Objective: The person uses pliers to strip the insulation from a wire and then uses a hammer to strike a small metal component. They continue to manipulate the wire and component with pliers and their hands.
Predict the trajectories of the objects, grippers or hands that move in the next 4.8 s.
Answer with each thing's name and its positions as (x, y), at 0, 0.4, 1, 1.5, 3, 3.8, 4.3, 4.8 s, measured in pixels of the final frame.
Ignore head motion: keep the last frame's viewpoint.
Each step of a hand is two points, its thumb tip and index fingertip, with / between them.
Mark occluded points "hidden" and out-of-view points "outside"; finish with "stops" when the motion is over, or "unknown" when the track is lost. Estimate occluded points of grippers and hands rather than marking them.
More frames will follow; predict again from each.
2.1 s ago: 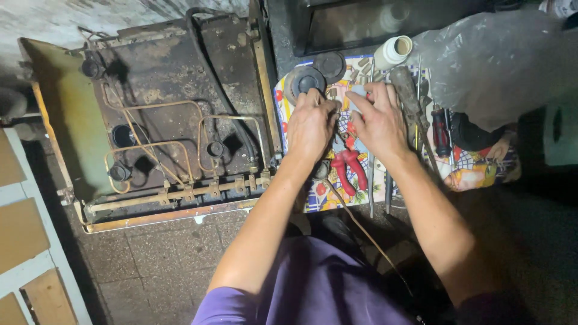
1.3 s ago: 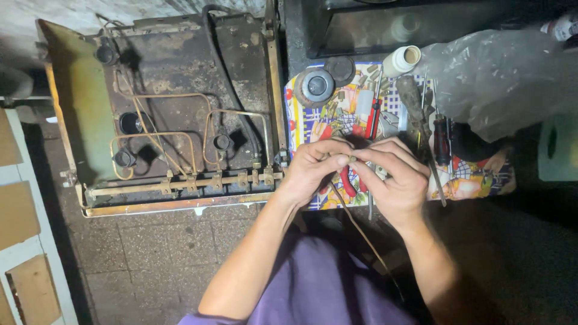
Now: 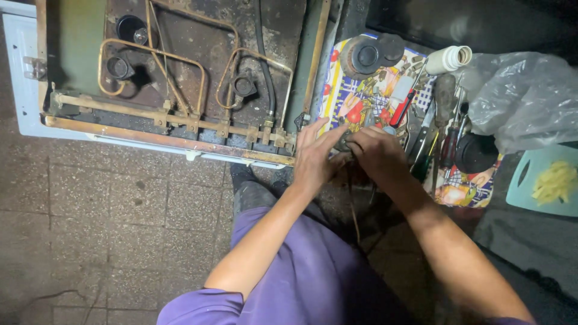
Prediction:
left hand: (345, 156)/(345, 127) (346, 155)/(346, 125) (342, 153)/(343, 125) (343, 152)/(343, 126) (347, 161)/(345, 128) (357, 141)/(350, 116) (371, 118)/(376, 102) (368, 107)/(372, 99)
right hand: (350, 141)/(352, 143) (345, 144)/(354, 146) (344, 144)/(344, 141) (343, 145)/(344, 143) (385, 85)/(385, 74) (382, 96)/(389, 91) (381, 112)/(386, 111) (402, 113)/(405, 108)

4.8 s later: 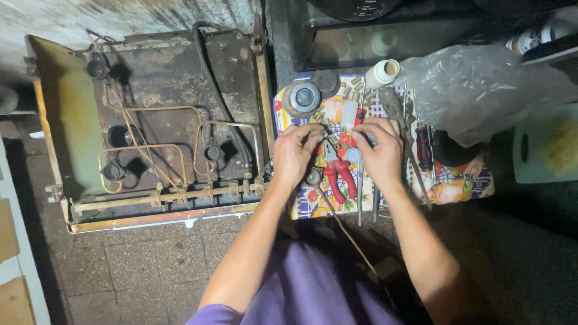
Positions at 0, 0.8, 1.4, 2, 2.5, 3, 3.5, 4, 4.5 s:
small brass gas nozzle: hidden hidden hidden (336, 131) (348, 164) (349, 190) (320, 221) hidden hidden
left hand: (321, 139)/(321, 131) (317, 139)/(317, 121) (317, 141)/(321, 120) (336, 137)/(334, 125) (349, 169)/(349, 164) (346, 197)/(346, 192) (320, 224)/(314, 214) (318, 188)/(304, 162) (318, 187)/(304, 161)
right hand: (354, 135)/(355, 131) (341, 112)/(332, 108) (332, 117)/(327, 113) (340, 127)/(342, 124) (348, 160)/(352, 154) (345, 186)/(352, 181) (325, 221)/(320, 216) (316, 174)/(322, 174) (315, 177)/(321, 176)

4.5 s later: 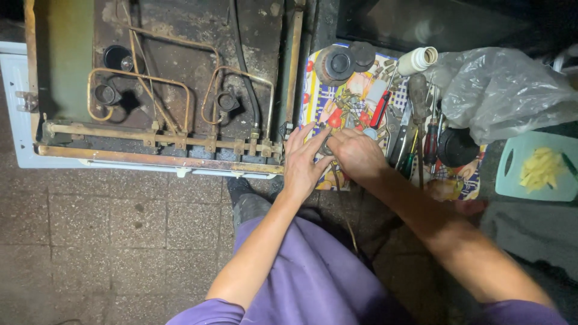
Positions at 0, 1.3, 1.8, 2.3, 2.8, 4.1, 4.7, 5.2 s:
red-handled pliers: hidden (353, 146) (364, 149) (366, 188) (322, 265) (304, 281) stops
round metal burner base with copper tube: (326, 147) (326, 147) (306, 150) (1, 150) (268, 270) (275, 273) stops
small brass gas nozzle: hidden hidden hidden outside (269, 275) hidden hidden hidden
left hand: (333, 159)/(328, 128) (335, 161)/(322, 127) (315, 164)/(303, 141) (66, 207)/outside (288, 289)/(280, 246) (297, 293)/(285, 268) (295, 289)/(282, 271) (294, 284)/(284, 261)
right hand: (331, 149)/(335, 150) (352, 157)/(364, 134) (351, 164)/(367, 139) (359, 209)/(347, 197) (328, 260)/(313, 251) (314, 291)/(296, 274) (312, 302)/(302, 274) (290, 300)/(293, 282)

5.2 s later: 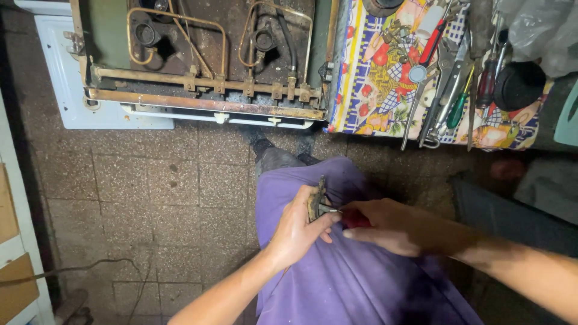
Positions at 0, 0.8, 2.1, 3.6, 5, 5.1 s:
red-handled pliers: (349, 216) (344, 207) (340, 206) (337, 201) (340, 195) (341, 194)
round metal burner base with copper tube: (317, 206) (306, 207) (310, 206) (299, 201) (307, 194) (306, 193)
left hand: (338, 217)/(326, 196) (322, 228)/(318, 200) (329, 220)/(318, 202) (315, 223)/(311, 194) (327, 211)/(317, 189) (329, 210)/(317, 190)
right hand: (335, 230)/(335, 218) (341, 212)/(324, 201) (341, 209)/(330, 199) (349, 207)/(329, 190) stops

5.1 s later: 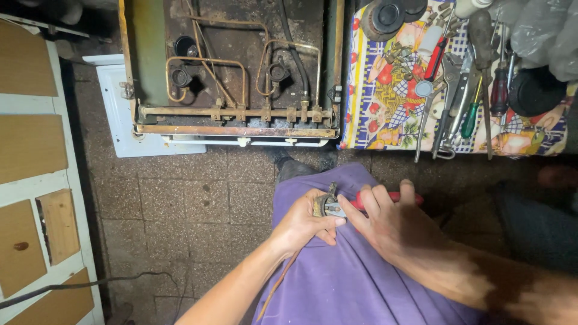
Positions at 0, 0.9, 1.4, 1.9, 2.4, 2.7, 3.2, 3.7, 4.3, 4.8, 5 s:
red-handled pliers: (355, 205) (358, 213) (357, 221) (354, 211) (401, 179) (411, 171) (413, 176) (381, 186) (356, 192) (352, 189) (351, 189)
round metal burner base with copper tube: (322, 206) (329, 210) (327, 209) (330, 208) (315, 203) (317, 201) (327, 191) (329, 193) (328, 203) (326, 195) (330, 190)
small brass gas nozzle: hidden hidden hidden hidden (315, 203) (318, 201) (327, 191) (328, 193) hidden hidden hidden
left hand: (345, 221)/(334, 202) (347, 222)/(336, 208) (345, 218)/(333, 210) (346, 222)/(340, 203) (329, 224)/(327, 197) (319, 218)/(334, 201) (310, 173)/(345, 180) (311, 173)/(343, 177) (318, 186)/(340, 193) (320, 168)/(339, 187) (323, 168)/(339, 178)
right hand: (366, 221)/(344, 200) (369, 226)/(363, 211) (362, 236)/(351, 214) (357, 230)/(358, 225) (401, 201)/(382, 169) (403, 186)/(397, 161) (407, 194)/(398, 164) (395, 189)/(370, 175) (358, 197)/(340, 185) (353, 195)/(339, 182) (365, 198)/(342, 176)

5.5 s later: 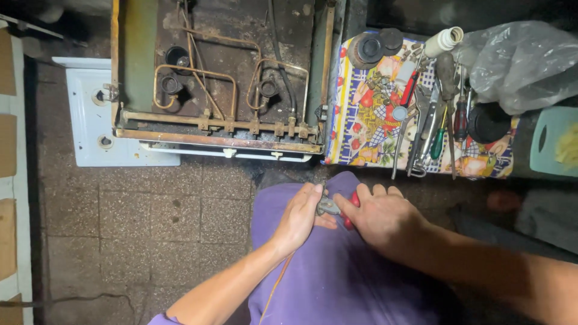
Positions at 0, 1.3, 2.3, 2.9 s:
red-handled pliers: (346, 208) (396, 191) (404, 117) (404, 117)
round metal burner base with copper tube: (322, 205) (311, 190) (337, 180) (340, 183)
small brass gas nozzle: hidden (311, 190) (337, 180) hidden
left hand: (319, 185)/(329, 195) (301, 167)/(322, 185) (320, 156)/(339, 169) (337, 158)/(352, 173)
right hand: (348, 219)/(337, 195) (387, 205)/(382, 184) (376, 150)/(378, 132) (348, 180)/(347, 182)

